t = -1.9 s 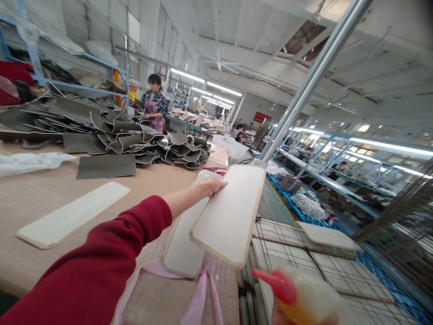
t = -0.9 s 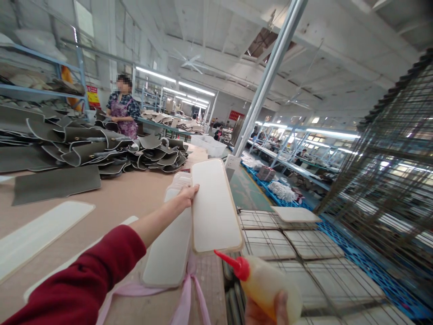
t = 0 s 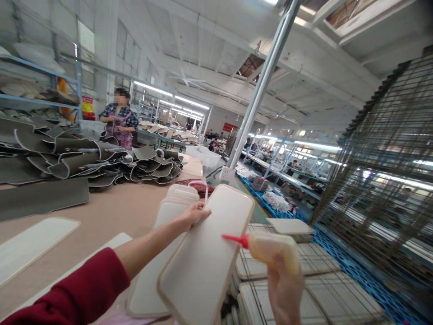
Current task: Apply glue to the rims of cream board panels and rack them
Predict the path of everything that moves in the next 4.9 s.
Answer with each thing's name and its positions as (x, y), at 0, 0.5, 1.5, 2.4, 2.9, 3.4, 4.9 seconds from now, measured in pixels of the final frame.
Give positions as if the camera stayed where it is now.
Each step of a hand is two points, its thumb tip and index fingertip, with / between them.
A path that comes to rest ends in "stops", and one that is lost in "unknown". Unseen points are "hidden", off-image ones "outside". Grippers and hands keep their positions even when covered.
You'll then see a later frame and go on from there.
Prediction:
glue squeeze bottle with red nozzle: (271, 249) (263, 242) (275, 247) hidden hidden (302, 285) (301, 263)
cream rounded board panel: (208, 255) (208, 260) (202, 255) (202, 250) (209, 255) (199, 255) (201, 263)
left hand: (217, 211)/(209, 210) (216, 218)/(213, 217) (206, 223)/(212, 216) (205, 229)/(210, 215) (203, 236)/(205, 222) (200, 237)/(206, 224) (207, 238)/(218, 234)
right hand: (275, 251)/(279, 245) (269, 238)/(276, 234) (275, 253)/(283, 249) unknown

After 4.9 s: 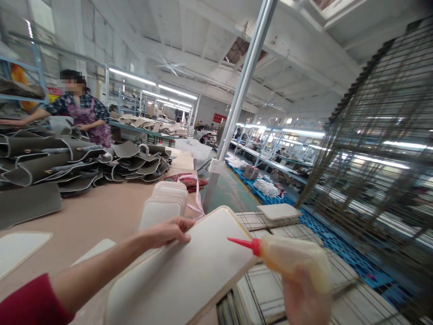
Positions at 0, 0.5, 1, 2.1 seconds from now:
glue squeeze bottle with red nozzle: (292, 259) outside outside outside
cream rounded board panel: (186, 274) (234, 271) (297, 321) (304, 322)
left hand: (192, 244)/(205, 237) (231, 252)/(240, 241) (282, 300)/(269, 269) (298, 281)/(297, 265)
right hand: (302, 260)/(306, 247) outside outside outside

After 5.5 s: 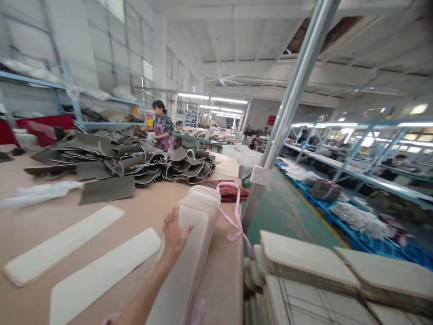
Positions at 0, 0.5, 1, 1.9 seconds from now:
cream rounded board panel: (181, 266) (146, 291) (145, 308) outside
left hand: (191, 224)/(182, 207) (182, 229)/(176, 210) (185, 291)/(197, 285) unknown

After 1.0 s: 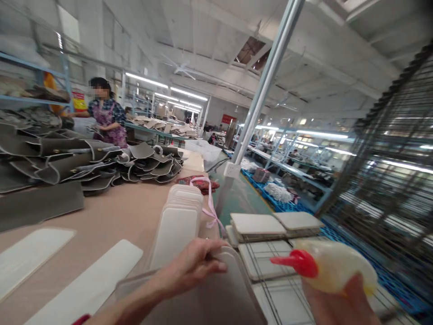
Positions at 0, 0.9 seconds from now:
cream rounded board panel: (200, 298) outside
left hand: (224, 272)/(228, 265) outside

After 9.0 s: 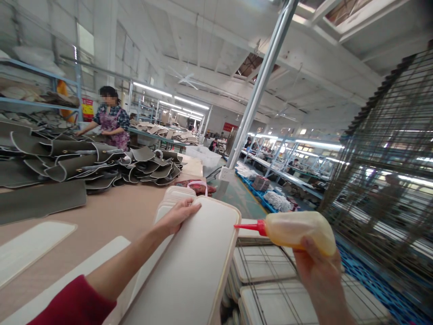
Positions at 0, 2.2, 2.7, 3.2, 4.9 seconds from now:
glue squeeze bottle with red nozzle: (296, 231) hidden (361, 290) (368, 298) hidden
cream rounded board panel: (189, 266) (215, 260) (200, 267) hidden (203, 265)
left hand: (203, 205)/(199, 206) (229, 238)/(231, 234) (216, 236)/(225, 229) unknown

